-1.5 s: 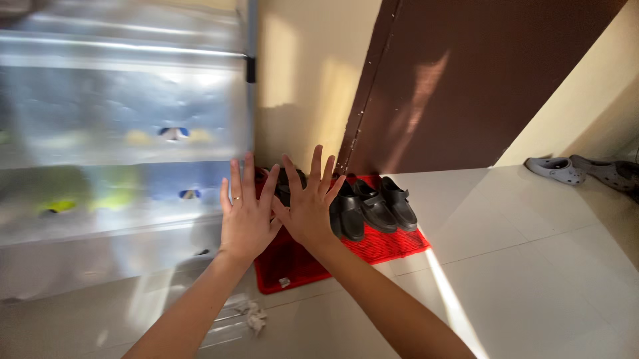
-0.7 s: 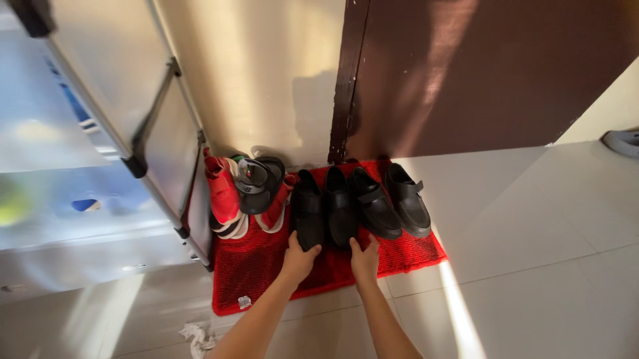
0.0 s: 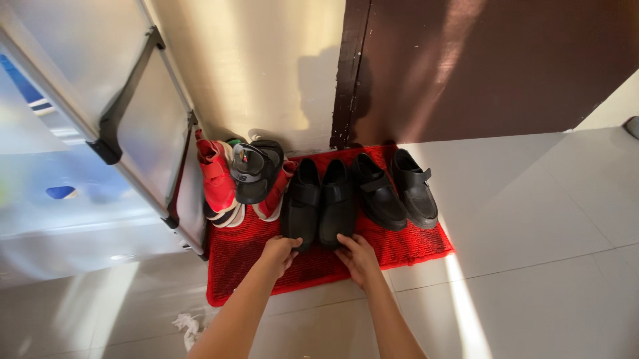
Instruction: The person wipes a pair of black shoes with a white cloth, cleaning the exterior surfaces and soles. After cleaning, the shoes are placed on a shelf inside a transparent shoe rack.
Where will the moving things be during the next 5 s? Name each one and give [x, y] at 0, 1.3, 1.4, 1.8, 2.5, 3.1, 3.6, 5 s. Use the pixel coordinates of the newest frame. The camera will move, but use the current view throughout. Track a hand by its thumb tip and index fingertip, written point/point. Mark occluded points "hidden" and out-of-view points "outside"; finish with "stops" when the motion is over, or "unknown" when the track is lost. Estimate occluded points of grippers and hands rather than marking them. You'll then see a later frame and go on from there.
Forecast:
black leather strap shoe: [302, 204] outside outside outside outside outside outside outside
black leather strap shoe: [337, 202] outside outside outside outside outside stops
crumpled white cloth: [188, 329] [188, 329] [188, 329] [188, 329] [188, 329] [188, 329] [196, 326] outside
left hand: [301, 240]/[291, 237] outside outside outside outside outside outside outside
right hand: [340, 235]/[348, 233] outside/[85, 335] outside/[71, 336] outside/[33, 354] outside/[107, 331] outside/[118, 326] outside/[190, 334] outside

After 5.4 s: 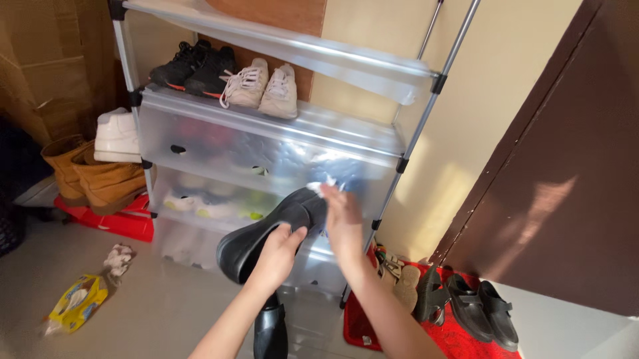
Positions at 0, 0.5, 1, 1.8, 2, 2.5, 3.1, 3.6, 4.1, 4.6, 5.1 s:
black leather strap shoe: [272, 231] [260, 234] [268, 234] [300, 214] [296, 220] [303, 226] [305, 230] [275, 237] [285, 263] [290, 261] [284, 252]
crumpled white cloth: [321, 186] [276, 214] [290, 211] [291, 212] [319, 210] [346, 195] [332, 236] [337, 202] [304, 215] [321, 202] [315, 189]
left hand: [304, 229]/[296, 243] [294, 252]/[293, 255] [298, 251]/[293, 259] [263, 207]/[301, 207] [263, 207]/[297, 205] [283, 224]/[295, 221] [279, 222]/[284, 218] [256, 224]/[295, 247] [267, 236]/[300, 279] [274, 234]/[303, 278] [273, 235]/[300, 263]
right hand: [327, 201]/[319, 188] [295, 231]/[280, 214] [312, 226]/[297, 214] [309, 236]/[297, 222] [334, 226]/[322, 211] [349, 206]/[350, 190] [335, 219]/[326, 219] [342, 199]/[335, 192] [316, 224]/[312, 219] [337, 213]/[326, 197] [330, 207]/[321, 189]

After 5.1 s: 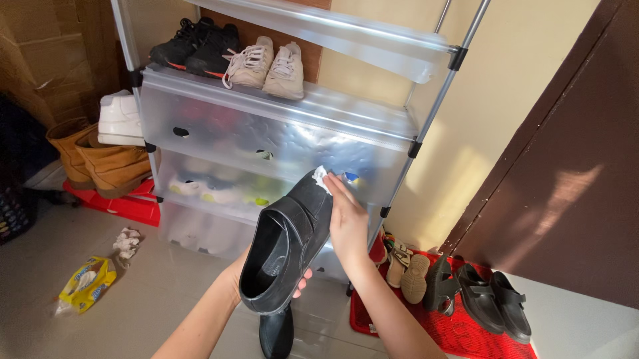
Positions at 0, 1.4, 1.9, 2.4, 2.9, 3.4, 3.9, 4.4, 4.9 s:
black leather strap shoe: [290, 242] [264, 215] [274, 215] [289, 234] [295, 257] [294, 242] [277, 222] [271, 224] [282, 234]
crumpled white cloth: [321, 177] [283, 227] [312, 210] [338, 196] [303, 194] [300, 198] [277, 230] [262, 305] [297, 221]
left hand: [278, 225]/[306, 254] [228, 198]/[284, 207] [262, 200]/[265, 196] [281, 215]/[278, 220] [300, 226]/[290, 232] [294, 215]/[280, 225] [266, 201]/[268, 220] [250, 198]/[275, 214] [271, 207]/[282, 221]
right hand: [337, 197]/[328, 178] [299, 254]/[290, 238] [306, 246]/[297, 233] [340, 204]/[340, 195] [317, 211]/[308, 191] [312, 216]/[306, 193] [304, 241]/[281, 219] [289, 301]/[264, 299] [291, 240]/[291, 219]

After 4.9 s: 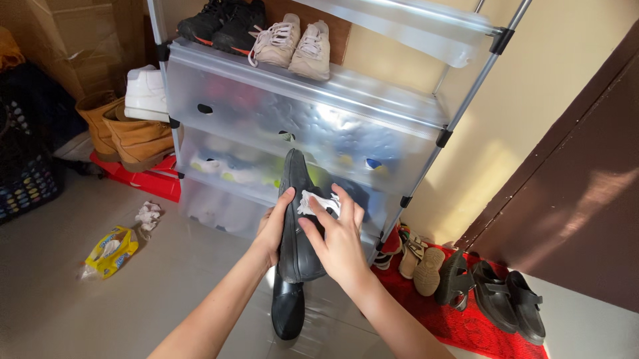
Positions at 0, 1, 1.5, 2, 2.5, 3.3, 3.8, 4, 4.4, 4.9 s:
black leather strap shoe: [300, 217] [297, 211] [297, 216] [284, 203] [283, 201] [282, 211] [297, 220] [302, 223] [295, 222] [297, 238]
crumpled white cloth: [316, 204] [305, 198] [310, 204] [302, 230] [299, 209] [324, 196] [335, 191] [305, 203] [317, 208] [329, 199]
left hand: [289, 189]/[300, 205] [287, 186]/[288, 201] [279, 186]/[311, 203] [260, 180]/[296, 190] [262, 198]/[300, 199] [265, 199]/[298, 200] [276, 194]/[315, 213] [281, 197]/[315, 214] [275, 195]/[316, 218] [287, 203]/[321, 235]
right hand: [309, 223]/[311, 202] [306, 220]/[296, 203] [323, 220]/[312, 206] [303, 264]/[297, 252] [287, 247]/[288, 213] [326, 202]/[321, 187] [339, 198]/[335, 177] [311, 226]/[296, 204] [330, 227]/[314, 209] [343, 217]/[325, 194]

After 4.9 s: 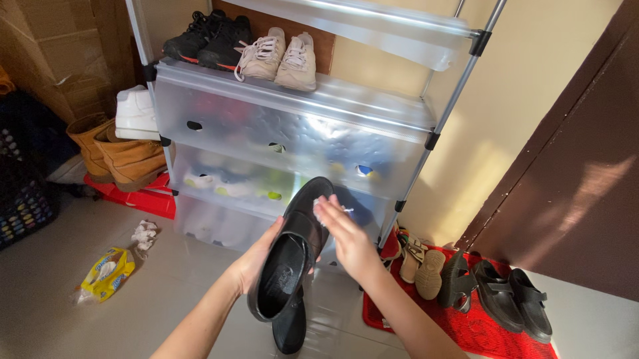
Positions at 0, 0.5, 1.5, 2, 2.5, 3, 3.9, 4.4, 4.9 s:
black leather strap shoe: [292, 249] [294, 259] [297, 271] [293, 234] [281, 220] [277, 222] [319, 266] [333, 320] [334, 329]
crumpled white cloth: [321, 208] [334, 197] [334, 202] [321, 202] [307, 222] [312, 248] [341, 286] [353, 333] [351, 338]
left hand: [280, 215]/[316, 245] [288, 227]/[310, 253] [296, 228]/[317, 249] [274, 209]/[316, 231] [251, 204]/[291, 213] [248, 209]/[286, 213] [328, 287]/[317, 271] [335, 331]/[325, 322] [333, 339]/[323, 327]
right hand: [336, 226]/[317, 204] [344, 212]/[330, 190] [338, 222]/[324, 203] [329, 227]/[318, 202] [311, 232]/[298, 231] [319, 240]/[304, 237] [333, 292]/[336, 275] [349, 335]/[352, 325] [349, 342]/[353, 331]

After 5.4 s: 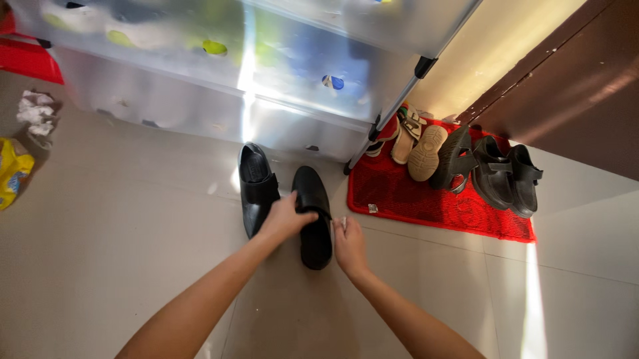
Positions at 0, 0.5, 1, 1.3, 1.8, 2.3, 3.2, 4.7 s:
black leather strap shoe: [258, 189] [262, 195] [260, 198] [238, 182] [267, 182] [265, 227] [264, 235] [264, 222]
crumpled white cloth: [343, 222] [280, 255] [276, 253] [285, 213] [357, 134] [345, 120] [315, 112] [352, 101]
left hand: [315, 214]/[298, 198] [248, 173]/[234, 183] [240, 185]/[248, 190] [208, 177]/[223, 175] [132, 149]/[168, 160] [230, 144]/[296, 183] [237, 122]/[304, 159] [237, 115]/[295, 145]
right hand: [335, 218]/[336, 224] [283, 231]/[281, 232] [278, 226]/[276, 234] [262, 213]/[274, 208] [334, 148]/[329, 148] [320, 122]/[326, 129] [355, 148]/[313, 133] [347, 146]/[331, 127]

